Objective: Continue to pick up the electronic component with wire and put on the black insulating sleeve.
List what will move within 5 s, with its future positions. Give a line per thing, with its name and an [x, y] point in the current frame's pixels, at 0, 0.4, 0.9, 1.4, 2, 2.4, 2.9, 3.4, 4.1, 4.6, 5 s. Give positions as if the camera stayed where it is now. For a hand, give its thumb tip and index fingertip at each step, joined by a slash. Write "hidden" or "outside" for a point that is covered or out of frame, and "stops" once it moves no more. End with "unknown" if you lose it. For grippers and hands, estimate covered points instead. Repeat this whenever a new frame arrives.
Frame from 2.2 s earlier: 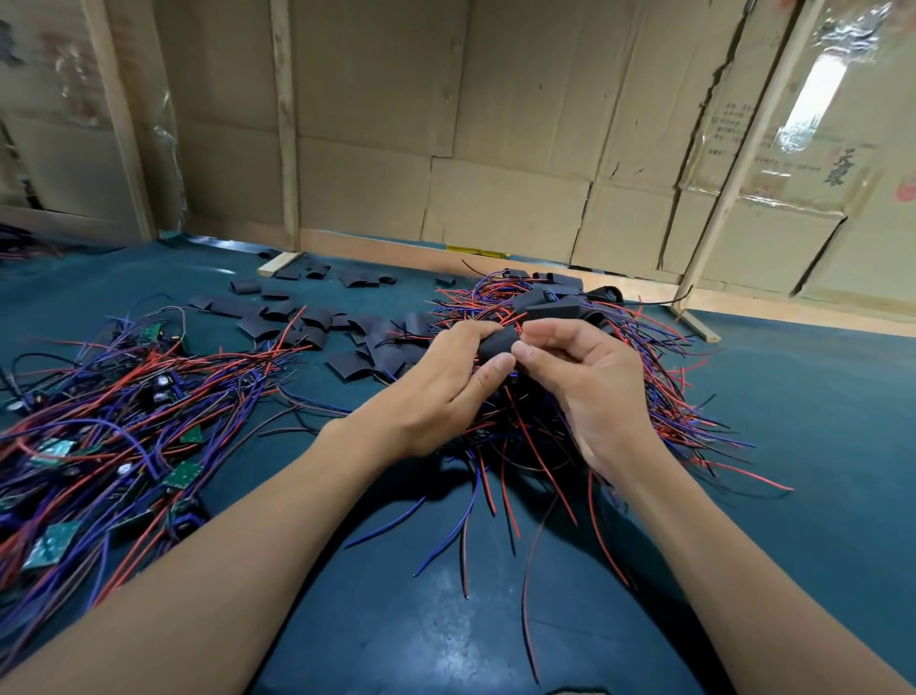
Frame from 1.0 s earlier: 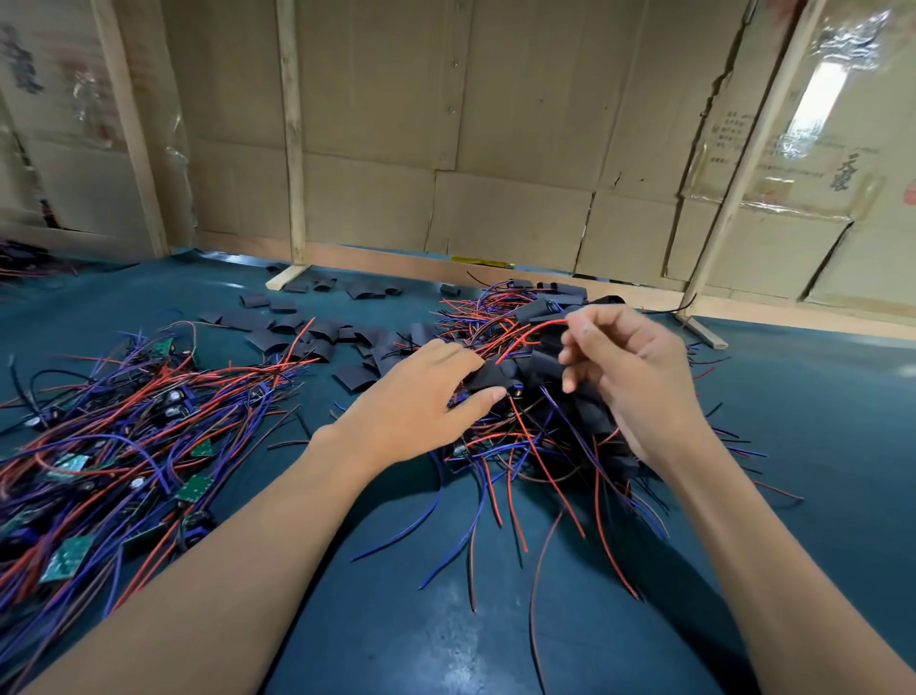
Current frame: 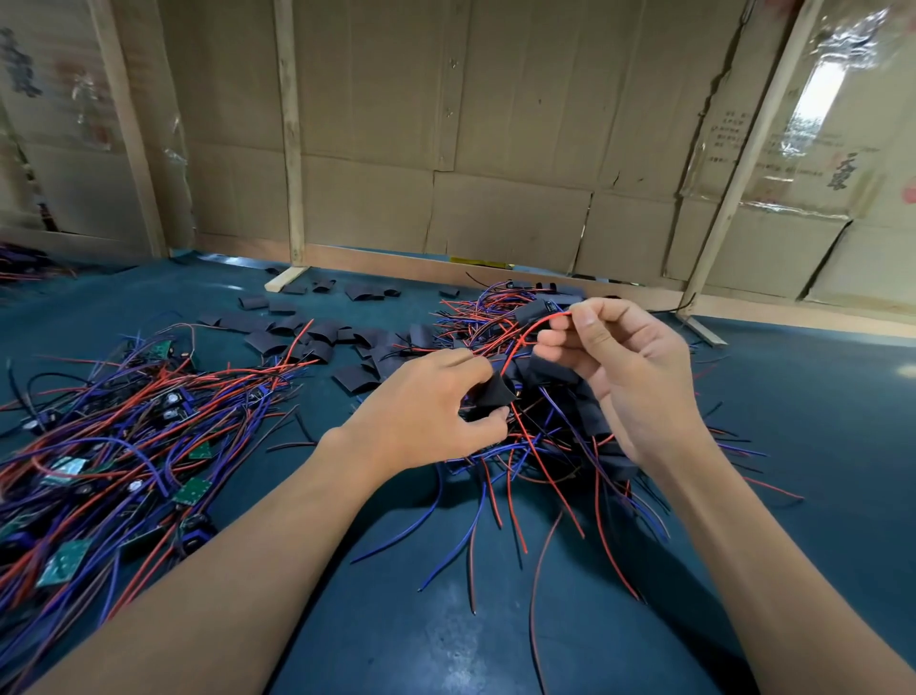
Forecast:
black insulating sleeve: [491, 393] [485, 382] [485, 361] [489, 368] [525, 337] [529, 338] [528, 334] [527, 334] [540, 326] [560, 292] hidden
small circuit board with wires: [469, 407] [466, 399] [458, 386] [461, 388] [509, 355] [511, 361] [507, 343] [509, 347] [533, 334] [552, 297] hidden
black insulating sleeve: [355, 378] [355, 378] [355, 378] [355, 378] [355, 378] [355, 378] [355, 378] [355, 378] [355, 378] [361, 378] [374, 356]
left hand: [500, 406]/[471, 396] [499, 392]/[469, 397] [483, 369]/[486, 396] [491, 353]/[508, 394] [505, 362]/[509, 341] [505, 367]/[503, 352] [496, 344]/[497, 341] [500, 348]/[501, 345] [468, 301]/[469, 329] [374, 390]/[359, 377] [398, 344]/[396, 343]
right hand: [583, 314]/[572, 317] [585, 310]/[574, 315] [530, 328]/[533, 330] [513, 344]/[499, 351] [540, 324]/[532, 326] [539, 337]/[547, 331] [538, 334]/[538, 332] [538, 338]/[541, 336] [545, 325]/[555, 323] [572, 282]/[586, 276] [419, 393]/[445, 321]

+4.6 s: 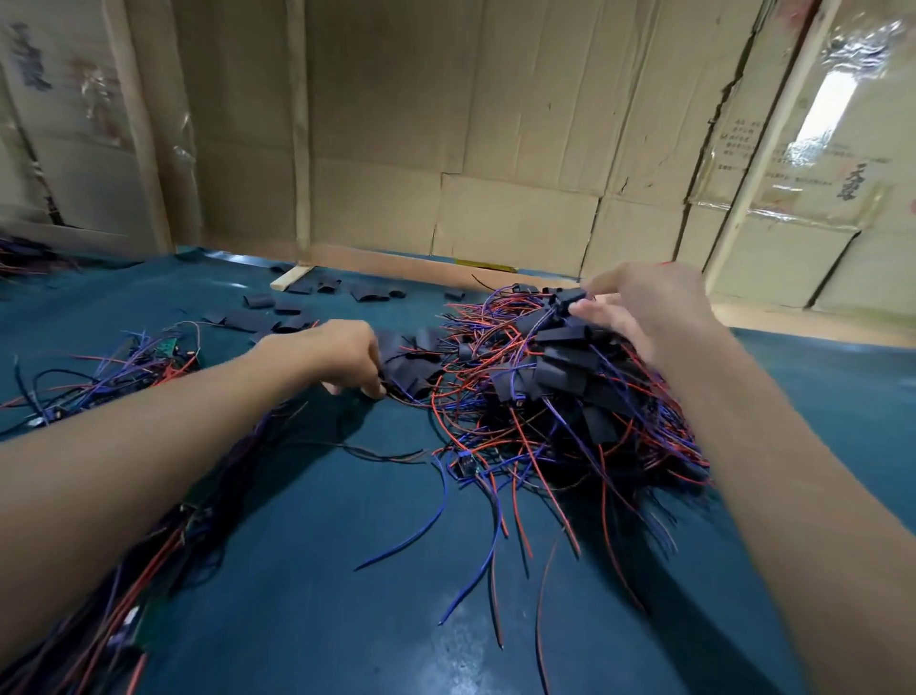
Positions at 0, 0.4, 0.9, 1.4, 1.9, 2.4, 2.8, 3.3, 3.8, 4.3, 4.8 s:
black insulating sleeve: [369, 381] [387, 361] [456, 384] [452, 389] [495, 361] [515, 337] [527, 366] [527, 376] [522, 373] [514, 388] [533, 385]
small circuit board with wires: [199, 492] [199, 492] [199, 492] [290, 371] [451, 311] [468, 317] [446, 318] [472, 318] [418, 323] [412, 326] [418, 335]
left hand: [380, 393]/[366, 379] [408, 349]/[405, 348] [267, 461]/[228, 423] [335, 292]/[330, 309] [431, 279]/[428, 278] [463, 310]/[475, 308] [446, 336]/[464, 329] [494, 348]/[512, 336] [488, 348]/[517, 345] [470, 343]/[488, 359] [490, 358]/[504, 376]
right hand: [583, 289]/[597, 283] [429, 399]/[456, 327] [452, 402]/[469, 364] [443, 405]/[457, 371] [499, 352]/[489, 344] [497, 353]/[505, 343] [516, 381]/[502, 373] [477, 368]/[516, 409] [485, 372]/[485, 404] [478, 372]/[490, 417] [491, 364]/[503, 410]

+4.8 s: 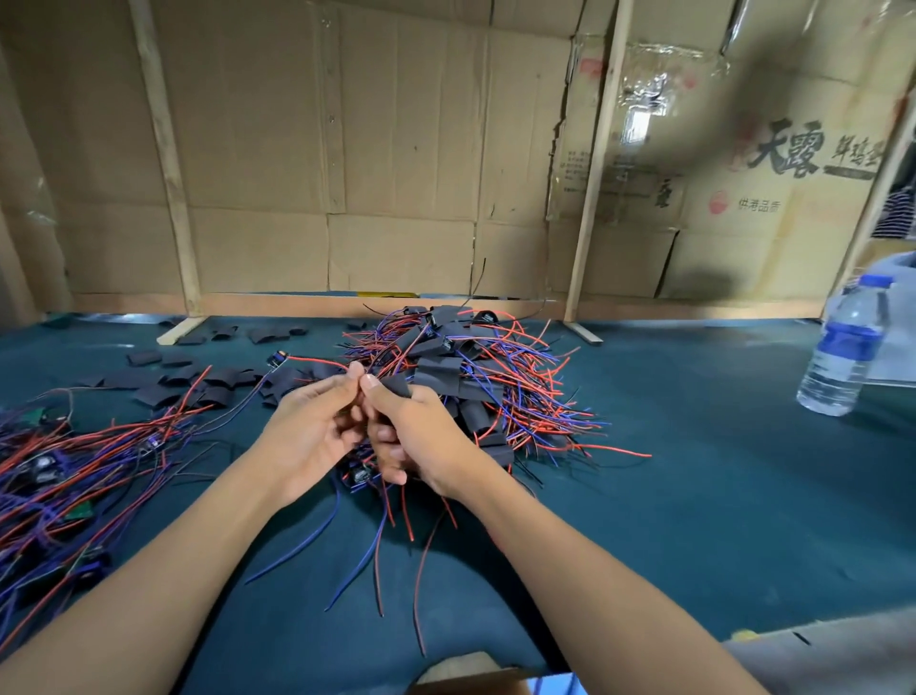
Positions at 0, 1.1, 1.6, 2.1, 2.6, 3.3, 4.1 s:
black insulating sleeve: [394, 387] [415, 391] [406, 384] [405, 392] [420, 377] [400, 390] [398, 379]
small circuit board with wires: [278, 358] [248, 387] [261, 409] [273, 410] [310, 361] [334, 337] [342, 337]
left hand: [361, 372]/[374, 385] [385, 362]/[395, 366] [375, 355]/[405, 360] [387, 358]/[405, 371] [305, 333]/[332, 334] [350, 345]/[357, 319] [341, 344]/[350, 325]
right hand: [362, 377]/[377, 415] [387, 386]/[423, 411] [384, 389]/[405, 400] [396, 394]/[397, 403] [392, 370]/[411, 403] [350, 400]/[396, 386] [368, 385]/[389, 323]

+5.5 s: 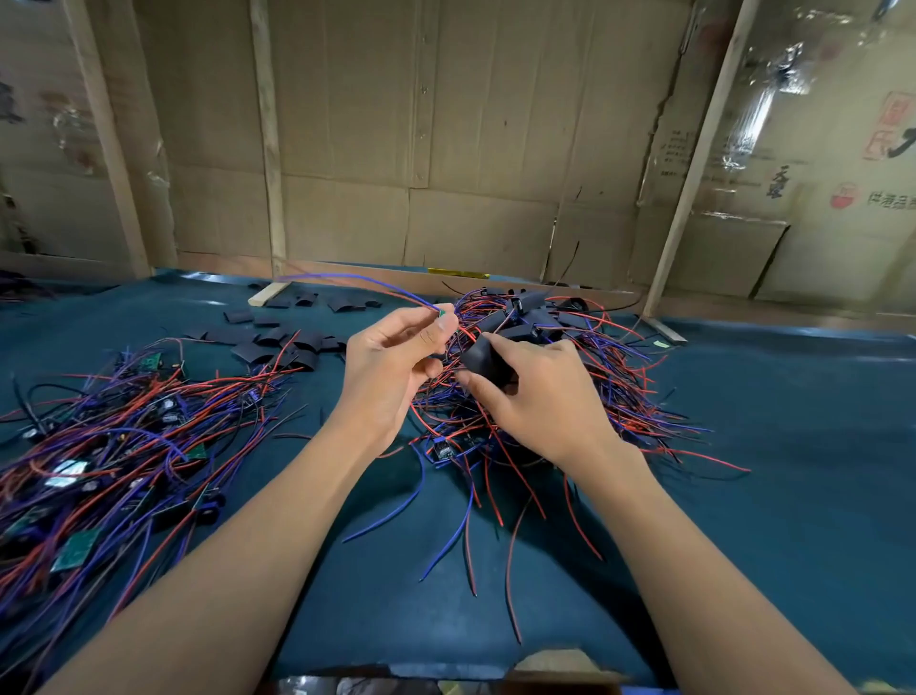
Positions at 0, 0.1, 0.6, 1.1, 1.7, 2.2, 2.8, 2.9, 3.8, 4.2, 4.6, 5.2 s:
black insulating sleeve: [488, 361] [486, 358] [473, 357] [476, 360] [472, 358] [569, 206] [523, 334] [523, 334] hidden hidden hidden hidden
small circuit board with wires: [441, 315] [445, 319] [450, 346] [455, 344] [458, 349] [560, 201] [514, 335] [514, 335] hidden hidden hidden hidden
black insulating sleeve: hidden hidden hidden hidden hidden hidden hidden hidden [418, 364] [431, 365] [458, 362] [458, 357]
small circuit board with wires: [209, 506] [209, 506] [209, 506] [209, 506] [209, 506] [209, 506] [209, 506] [209, 506] [209, 506] [221, 509] [391, 293] [377, 336]
small circuit board with wires: hidden hidden hidden hidden hidden hidden hidden hidden [154, 598] [154, 598] [298, 444] [301, 442]
left hand: [451, 326]/[455, 314] [454, 325]/[457, 318] [460, 318]/[444, 348] [458, 323]/[429, 351] [460, 324]/[448, 351] [390, 351]/[380, 354] [345, 344]/[338, 328] [336, 362]/[315, 345] [416, 344]/[399, 357] [256, 509]/[275, 458] [392, 287]/[391, 282] [431, 348]/[443, 344]
right hand: [462, 369]/[483, 342] [465, 365]/[486, 342] [458, 363]/[484, 350] [457, 375]/[471, 339] [458, 373]/[470, 324] [561, 214]/[570, 175] [548, 317]/[548, 294] [537, 312]/[535, 282] [436, 359]/[429, 341] [453, 363]/[438, 341] [471, 357]/[455, 346] [472, 361]/[460, 351]

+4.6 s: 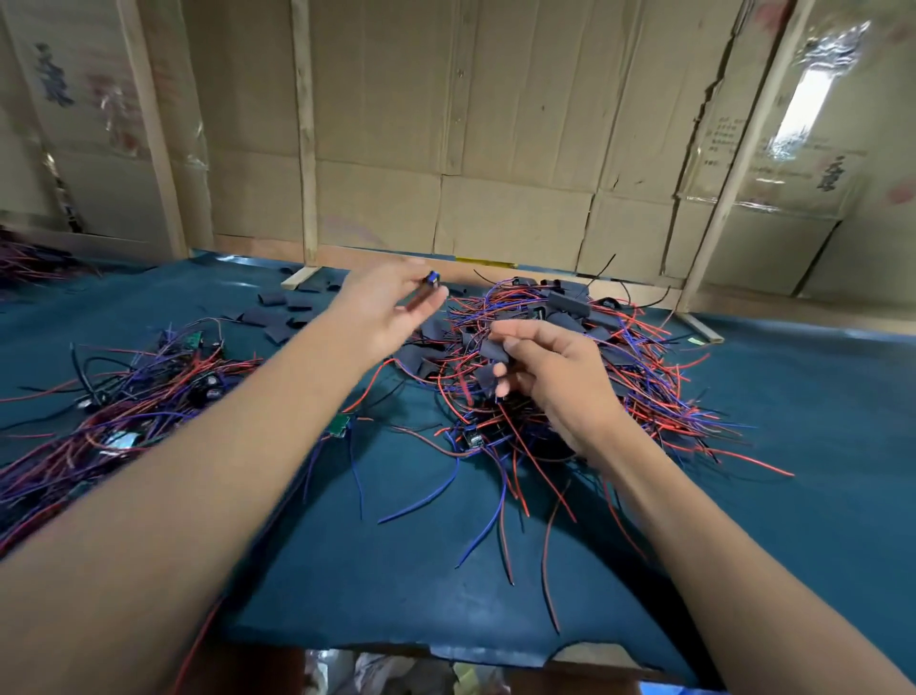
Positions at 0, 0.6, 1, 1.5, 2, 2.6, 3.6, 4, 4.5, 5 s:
black insulating sleeve: [495, 351] [495, 346] [496, 332] [508, 343] [503, 343] [508, 338] [545, 322] [518, 332] [509, 334] [503, 336]
small circuit board with wires: [431, 279] [414, 322] [375, 297] [369, 311] [364, 314] [352, 328] [452, 339] [456, 321] [488, 333] [487, 332]
left hand: [430, 274]/[429, 268] [466, 336]/[478, 332] [445, 315]/[444, 316] [446, 320]/[429, 312] [445, 318]/[425, 307] [452, 323]/[419, 298] [436, 317]/[461, 344] [459, 310]/[459, 325] [485, 323]/[483, 334] [486, 323]/[476, 341]
right hand: [508, 346]/[492, 335] [510, 350]/[497, 340] [511, 339]/[506, 330] [509, 359]/[509, 325] [500, 361]/[507, 324] [506, 353]/[518, 314] [547, 336]/[558, 308] [513, 355]/[521, 318] stops

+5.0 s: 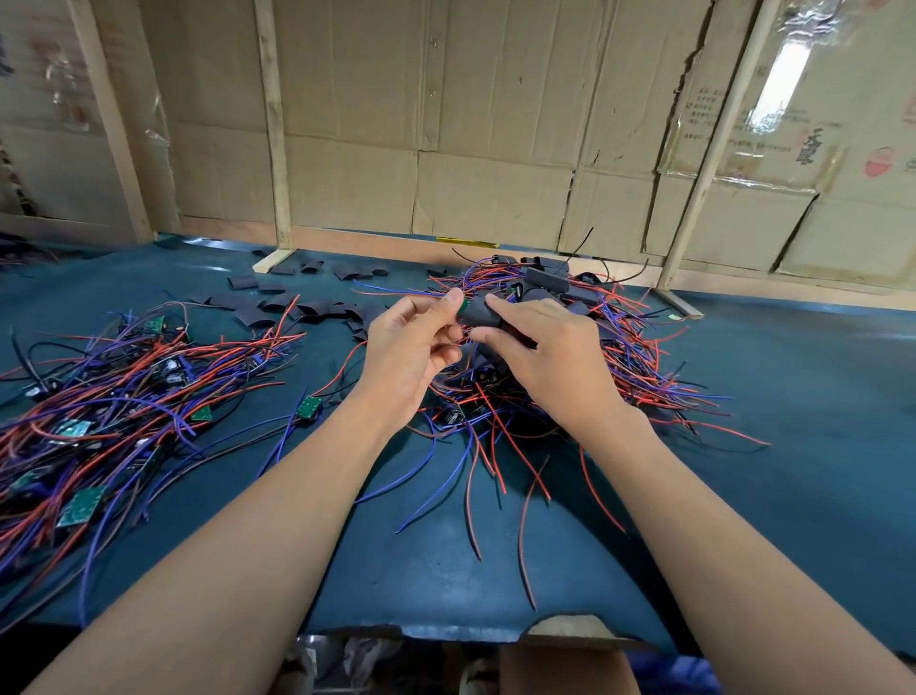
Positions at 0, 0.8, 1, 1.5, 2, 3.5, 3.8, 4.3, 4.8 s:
left hand: [461, 298]/[451, 317] [457, 294]/[449, 315] [466, 299]/[456, 317] [465, 309]/[462, 316] [471, 310]/[462, 317] [468, 313]/[463, 304] [465, 308]/[463, 307] [467, 310]/[469, 303] [469, 310]/[455, 315]

